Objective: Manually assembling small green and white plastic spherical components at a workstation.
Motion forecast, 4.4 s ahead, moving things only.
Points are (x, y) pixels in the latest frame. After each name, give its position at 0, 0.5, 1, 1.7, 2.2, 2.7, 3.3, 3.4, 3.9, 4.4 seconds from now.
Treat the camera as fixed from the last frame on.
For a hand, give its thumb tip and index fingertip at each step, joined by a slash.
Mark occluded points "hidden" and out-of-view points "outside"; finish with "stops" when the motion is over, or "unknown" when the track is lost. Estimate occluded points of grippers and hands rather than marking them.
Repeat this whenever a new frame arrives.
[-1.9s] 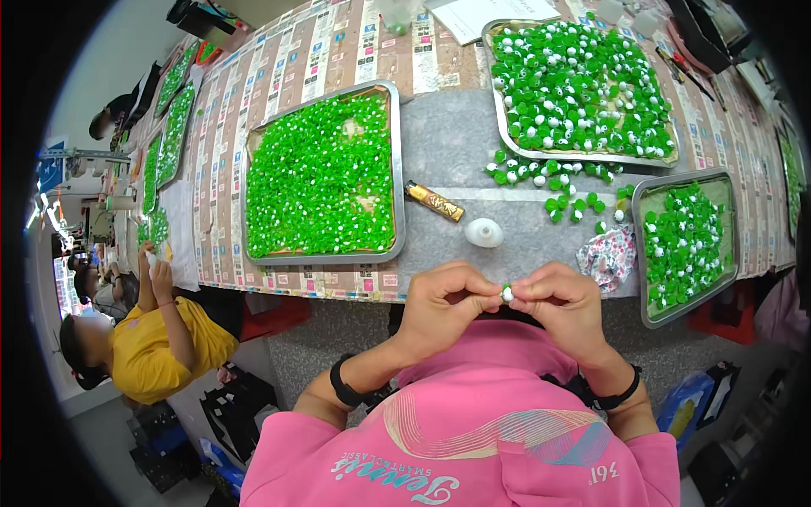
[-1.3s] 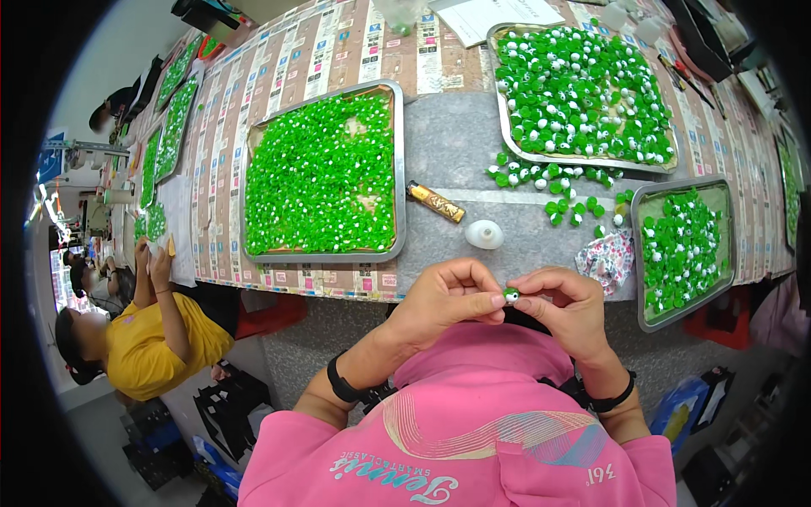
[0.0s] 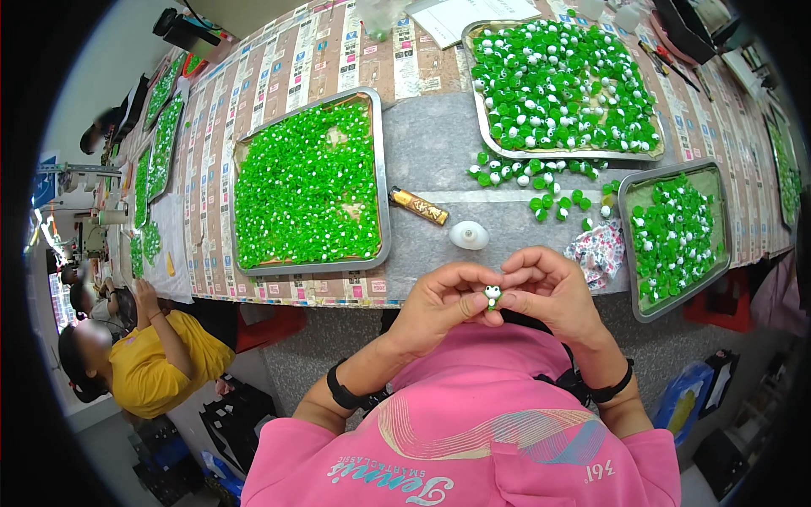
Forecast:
small green and white figurine: (492, 295) (493, 293) (493, 293) (490, 300) (490, 295) (489, 296) (497, 292) (497, 290) (517, 279) hidden
left hand: (485, 297)/(492, 280) (485, 296)/(492, 279) (486, 294)/(493, 278) (484, 301)/(489, 288) (480, 299)/(479, 286) (482, 301)/(478, 293) (487, 300)/(492, 285) (487, 297)/(491, 282) (492, 295)/(499, 273) (318, 221)/(317, 208)
right hand: (507, 296)/(505, 268) (507, 292)/(506, 268) (505, 293)/(506, 267) (502, 302)/(505, 266) (498, 308)/(502, 282) (498, 306)/(501, 286) (504, 298)/(503, 286) (505, 298)/(503, 283) (528, 287)/(529, 273) (687, 235)/(693, 226)

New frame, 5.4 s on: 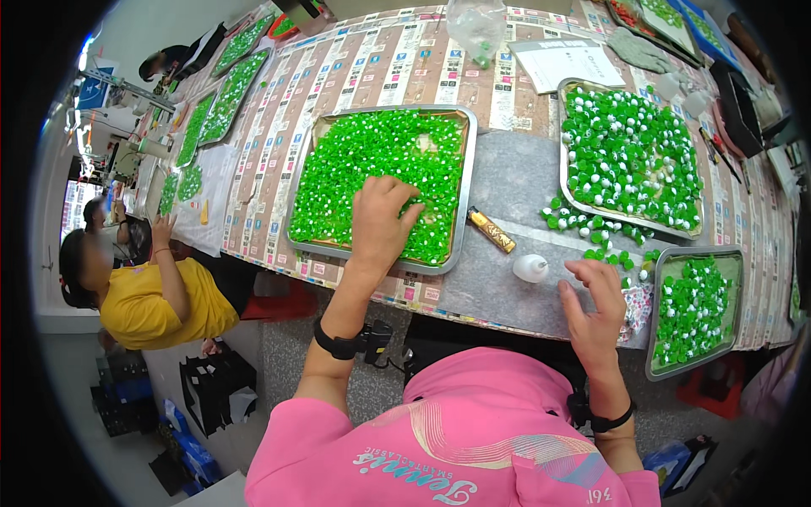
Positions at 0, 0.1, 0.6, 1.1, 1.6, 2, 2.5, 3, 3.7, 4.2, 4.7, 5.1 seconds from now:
white plastic glue bottle: (530, 267) (530, 267) (531, 275) (552, 300) (566, 306) (573, 307) (592, 317) stops
tiny green plastic piece: hidden hidden hidden (473, 252) (527, 310) (514, 293) stops
left hand: (417, 207)/(412, 199) (419, 206)/(413, 199) (423, 206)/(421, 198) (471, 261)/(464, 254) (522, 319)/(521, 305) (509, 303)/(512, 292) (508, 303)/(510, 290) (509, 304)/(512, 292) (509, 304)/(512, 293) (510, 297)/(512, 289) (507, 288)/(512, 290) (508, 290)/(513, 291)
right hand: (566, 290)/(574, 270) (555, 291)/(565, 262) (524, 288)/(534, 261) (536, 311)/(549, 281) (536, 313)/(548, 296) (551, 320)/(570, 288) (568, 329)/(592, 306) (567, 327)/(589, 306) (566, 328)/(588, 307) (571, 330)/(593, 310) (570, 325)/(591, 307) (567, 325)/(588, 307)

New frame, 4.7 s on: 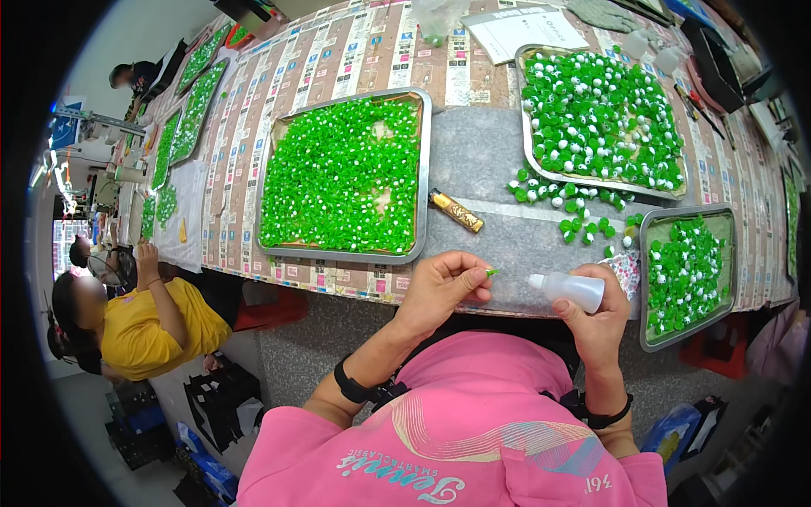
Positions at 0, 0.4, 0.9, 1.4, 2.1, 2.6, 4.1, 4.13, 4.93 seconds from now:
white plastic glue bottle: (573, 290) (569, 290) (569, 293) (562, 293) (527, 257) (519, 248) stops
tiny green plastic piece: (490, 271) (491, 273) (488, 279) (489, 280) (476, 276) (485, 281) (515, 314) (515, 314) (522, 316)
left hand: (481, 270)/(487, 271) (482, 271)/(488, 272) (482, 278)/(485, 271) (482, 281)/(485, 271) (471, 277)/(473, 267) (477, 283)/(479, 273) (508, 311)/(513, 302) (508, 312)/(513, 302) (516, 317)/(517, 316)
right hand: (551, 303)/(572, 281) (547, 302)/(569, 281) (548, 306)/(569, 284) (539, 308)/(562, 283) (516, 272)/(528, 243) (571, 248)/(579, 233) (532, 320)/(529, 305) (532, 320)/(530, 305) (531, 325)/(533, 315)

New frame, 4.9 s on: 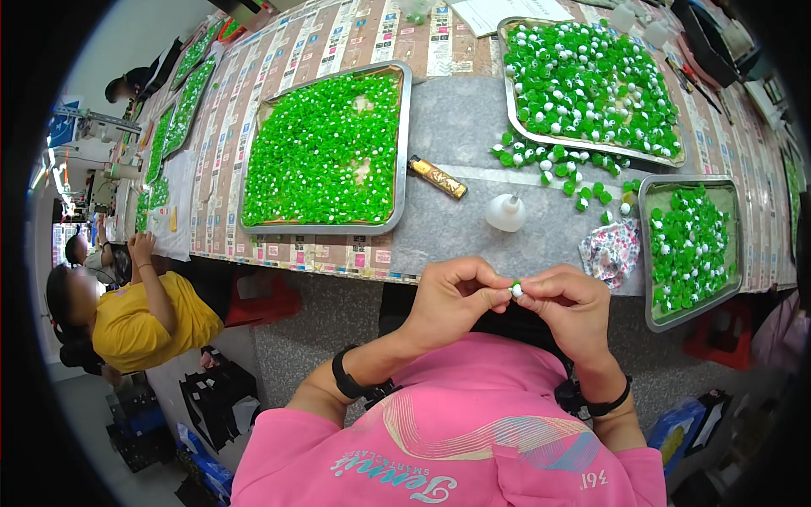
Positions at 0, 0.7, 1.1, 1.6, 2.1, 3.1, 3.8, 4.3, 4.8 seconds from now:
white plastic glue bottle: (504, 212) (504, 212) (504, 212) (504, 212) (504, 212) (504, 212) (504, 212) (506, 215) (555, 283)
tiny green plastic piece: (512, 290) (511, 297) (514, 300) (510, 298) (513, 306) (579, 270) hidden hidden hidden
green and white plastic ball: (517, 289) (521, 290) (523, 291) (510, 285) (514, 293) (586, 265) hidden hidden hidden
left hand: (505, 292)/(506, 290) (507, 282)/(512, 275) (511, 287)/(523, 276) (501, 289)/(514, 274) (504, 299)/(518, 284) (503, 290)/(518, 272) (367, 181)/(369, 173) (366, 181)/(367, 175) (459, 251)/(461, 237)
right hand: (522, 300)/(524, 288) (530, 295)/(536, 270) (533, 293)/(543, 268) (526, 291)/(530, 265) (525, 297)/(532, 276) (580, 278)/(590, 257) (583, 243)/(590, 220) (502, 232)/(507, 190) (536, 303)/(561, 260)

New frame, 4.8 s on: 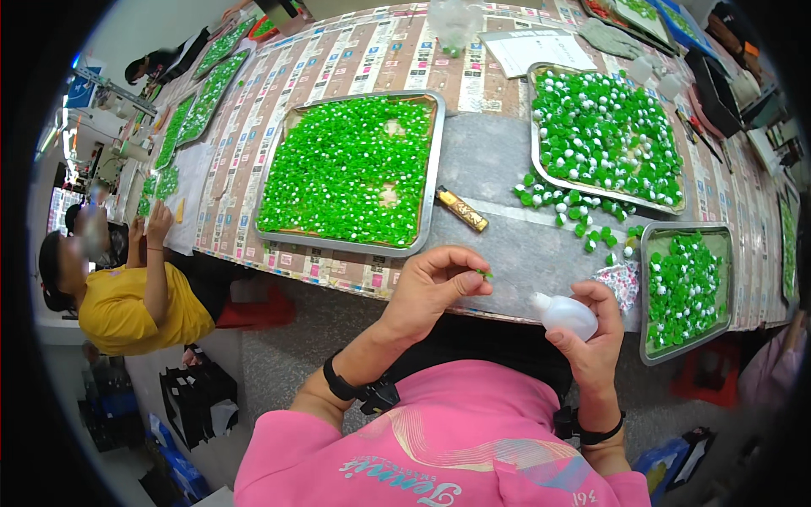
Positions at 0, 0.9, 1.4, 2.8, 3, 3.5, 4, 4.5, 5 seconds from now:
white plastic glue bottle: (566, 316) (578, 311) (578, 314) (577, 312) (577, 312) (573, 311) (577, 308) (524, 256) (521, 253)
tiny green plastic piece: (488, 276) (498, 288) (498, 288) (499, 285) (499, 287) (498, 285) (499, 289) (493, 292) (490, 304)
left hand: (478, 281)/(480, 268) (490, 290)/(494, 280) (489, 290)/(493, 280) (490, 279)/(497, 284) (490, 281)/(496, 286) (490, 284)/(495, 284) (493, 286)/(499, 286) (483, 291)/(491, 285) (481, 304)/(487, 297)
right hand: (547, 333)/(571, 295) (558, 324)/(579, 302) (558, 328)/(579, 305) (558, 322)/(577, 302) (558, 322)/(577, 302) (551, 326)/(573, 304) (557, 315)/(581, 296) (518, 270)/(530, 240) (596, 255)/(594, 235)

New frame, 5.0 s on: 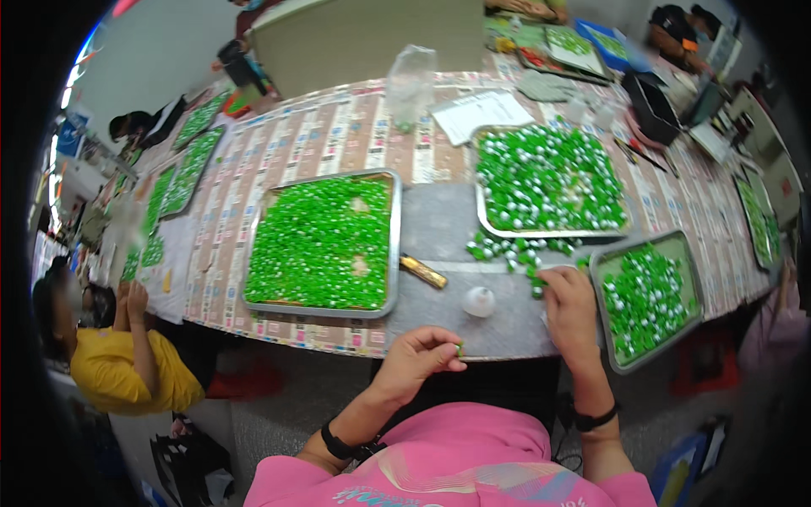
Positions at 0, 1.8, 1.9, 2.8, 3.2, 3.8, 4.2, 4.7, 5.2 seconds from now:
tiny green plastic piece: (459, 349) (482, 360) (482, 360) (496, 361) (494, 366) (488, 369) (491, 372) (522, 366) hidden
green and white plastic ball: hidden (490, 358) (490, 358) (501, 357) (494, 355) (489, 360) (492, 364) (525, 356) hidden
left hand: (451, 349)/(456, 343) (476, 357)/(479, 354) (477, 358)/(479, 355) (488, 362)/(489, 358) (489, 360)/(497, 344) (483, 363)/(492, 351) (485, 368)/(495, 356) (491, 368)/(506, 349) (348, 262)/(347, 252)
right hand: (551, 291)/(545, 273) (498, 367)/(497, 355) (498, 367)/(497, 355) (507, 363)/(510, 346) (502, 357)/(504, 346) (499, 364)/(503, 341) (500, 369)/(506, 346) (529, 362)/(534, 338) (652, 295)/(659, 282)

